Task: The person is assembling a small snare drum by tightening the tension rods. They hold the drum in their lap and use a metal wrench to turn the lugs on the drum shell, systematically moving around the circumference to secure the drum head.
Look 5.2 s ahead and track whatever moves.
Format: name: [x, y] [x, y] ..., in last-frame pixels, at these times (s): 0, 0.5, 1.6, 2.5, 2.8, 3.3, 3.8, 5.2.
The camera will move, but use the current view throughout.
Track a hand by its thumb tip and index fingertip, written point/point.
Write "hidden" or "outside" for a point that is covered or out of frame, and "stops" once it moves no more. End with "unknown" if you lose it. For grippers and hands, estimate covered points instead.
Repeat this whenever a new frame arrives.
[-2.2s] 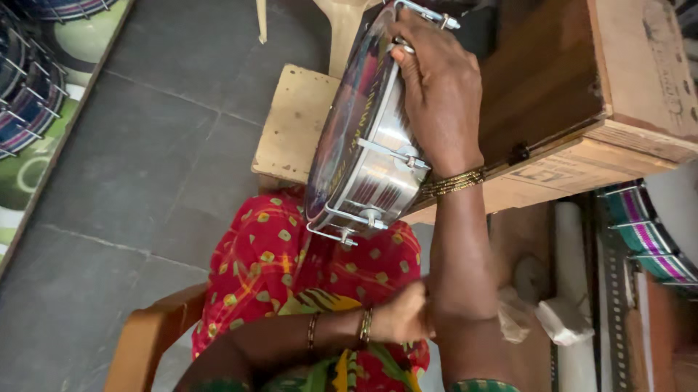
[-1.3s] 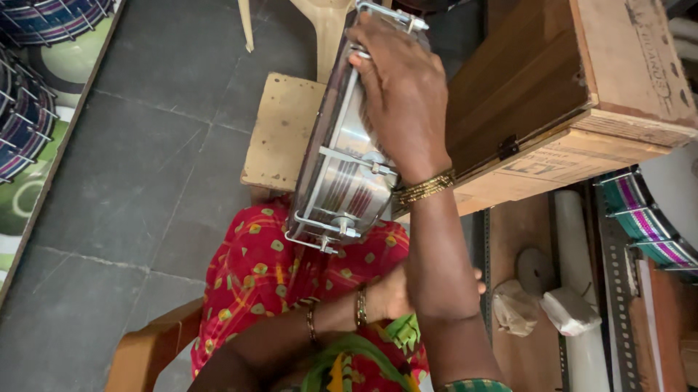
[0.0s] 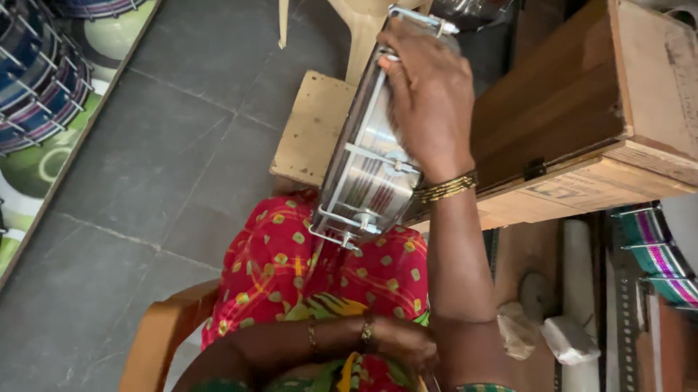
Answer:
small steel snare drum with colorful printed head: [371, 136] [377, 150] [394, 140] [393, 142] [394, 140] [399, 137] [400, 138] [403, 142]
metal wrench: hidden hidden [497, 239] [484, 179] [470, 233] [476, 168] [489, 230] [497, 221]
left hand: [447, 341]/[456, 359] [356, 200]/[349, 153] [397, 201]/[397, 192] [404, 202]/[400, 191] [403, 197]/[401, 186] [408, 207]/[405, 197] [411, 209]/[410, 199] [412, 209]/[411, 199]
right hand: [382, 59]/[385, 37] [387, 88]/[389, 68] [523, 242]/[550, 226] [507, 151]/[517, 131] [475, 237]/[492, 220] [490, 128]/[486, 113] [497, 220]/[526, 200] [519, 213]/[536, 194]

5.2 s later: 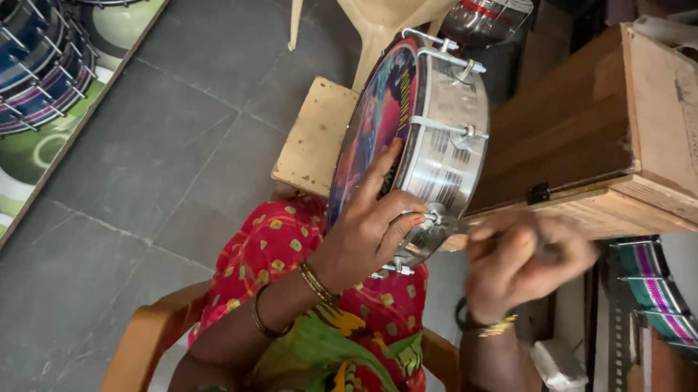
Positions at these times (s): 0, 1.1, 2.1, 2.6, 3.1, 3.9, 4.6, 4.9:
small steel snare drum with colorful printed head: [412, 148] [415, 135] [413, 176] [414, 179] [411, 180] [404, 158] stops
metal wrench: [507, 237] [518, 212] [502, 225] [498, 241] [490, 247] [556, 233] [517, 200] [529, 161]
left hand: [418, 218]/[417, 207] [428, 216]/[427, 202] [425, 222]/[408, 160] [430, 193]/[402, 165] [421, 195]/[405, 147] [412, 202]/[402, 144] [414, 206]/[403, 151] [420, 202]/[408, 147]
right hand: [531, 231]/[550, 211] [543, 209]/[565, 200] [517, 194]/[531, 177] [517, 219]/[532, 201] [506, 223]/[521, 206] [605, 244]/[626, 236] [532, 174]/[553, 165] [570, 113]/[575, 98]

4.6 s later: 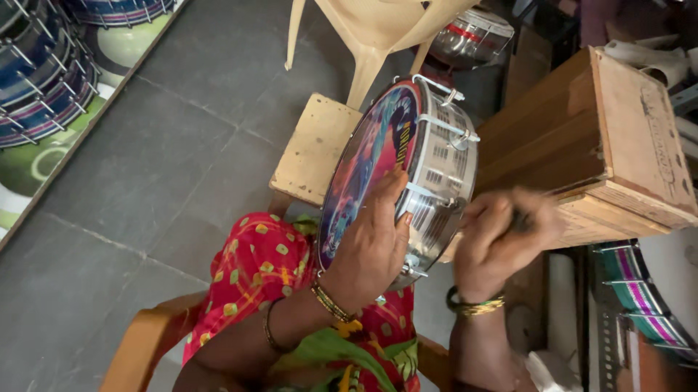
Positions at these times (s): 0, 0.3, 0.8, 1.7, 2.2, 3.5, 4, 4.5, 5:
metal wrench: [496, 216] [506, 183] [504, 191] [501, 183] [505, 226] [515, 194] [494, 242] [498, 173] [510, 196]
right hand: [508, 194]/[524, 186] [537, 143]/[541, 131] [535, 162]/[545, 145] [524, 149]/[530, 137] [545, 215]/[575, 212] [526, 177]/[540, 156] [499, 244]/[539, 247] [513, 138]/[526, 115] [521, 176]/[546, 158]

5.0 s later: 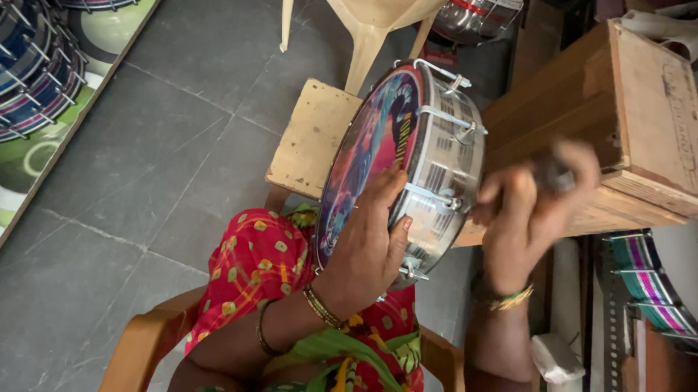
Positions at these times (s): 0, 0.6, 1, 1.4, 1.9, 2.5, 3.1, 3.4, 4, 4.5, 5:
metal wrench: [513, 191] [500, 240] [498, 169] [507, 238] [486, 163] [512, 224] [514, 178] [498, 236] [512, 180] [519, 208] [549, 193]
right hand: [524, 169]/[552, 148] [507, 241]/[547, 239] [512, 139]/[518, 118] [526, 235]/[569, 229] [495, 124]/[494, 108] [517, 233]/[551, 230] [541, 148]/[560, 135] [511, 238]/[543, 239] [539, 148]/[548, 129] [545, 195]/[570, 180] [577, 164]/[583, 155]

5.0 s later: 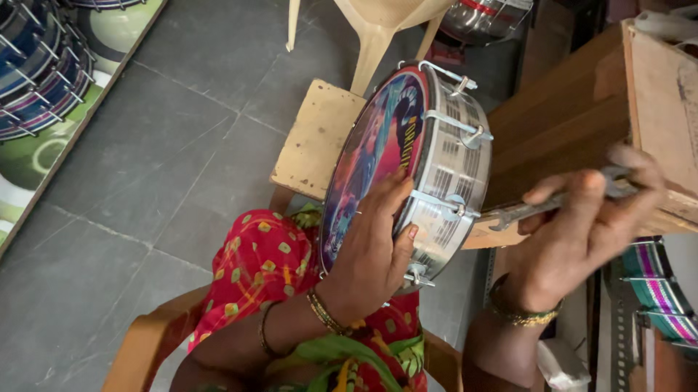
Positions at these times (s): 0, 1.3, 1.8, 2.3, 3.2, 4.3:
metal wrench: [558, 201] [515, 238] [524, 186] [517, 226] [512, 221] [506, 245]
right hand: [589, 172]/[596, 163] [528, 215]/[562, 210] [549, 146]/[560, 131] [536, 205]/[559, 194] [531, 204]/[556, 194] [522, 241]/[560, 248]

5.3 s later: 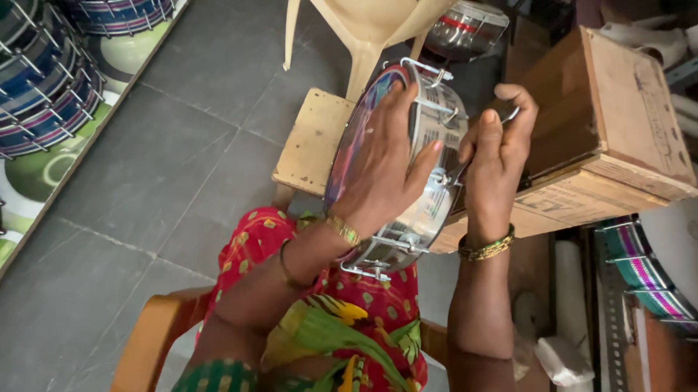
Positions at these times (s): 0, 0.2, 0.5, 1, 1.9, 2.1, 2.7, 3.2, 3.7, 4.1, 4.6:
small steel snare drum with colorful printed head: [397, 169] [400, 178] [407, 189] [388, 191] [389, 174] [397, 187] [390, 165] [384, 138] [385, 139] [387, 140] [393, 141]
metal wrench: [480, 147] [477, 169] [554, 188] [445, 186] hidden hidden hidden [485, 159] [451, 207] [451, 200] [491, 190]
left hand: [434, 146]/[405, 86] [439, 152]/[411, 82] [415, 166]/[395, 108] [383, 175]/[372, 127] [346, 190]/[343, 142] [353, 231]/[351, 183] [367, 203]/[356, 154] [368, 182]/[353, 135] [376, 183]/[362, 136] [385, 192]/[371, 140] [385, 194]/[376, 142]
right hand: [491, 109]/[496, 92] [489, 135]/[498, 109] [596, 162]/[615, 135] [439, 178]/[429, 176] [401, 170]/[391, 172] [407, 165]/[401, 167] [397, 166]/[396, 166] [503, 146]/[495, 146] [463, 215]/[476, 205] [452, 194]/[454, 188] [503, 183]/[535, 161]

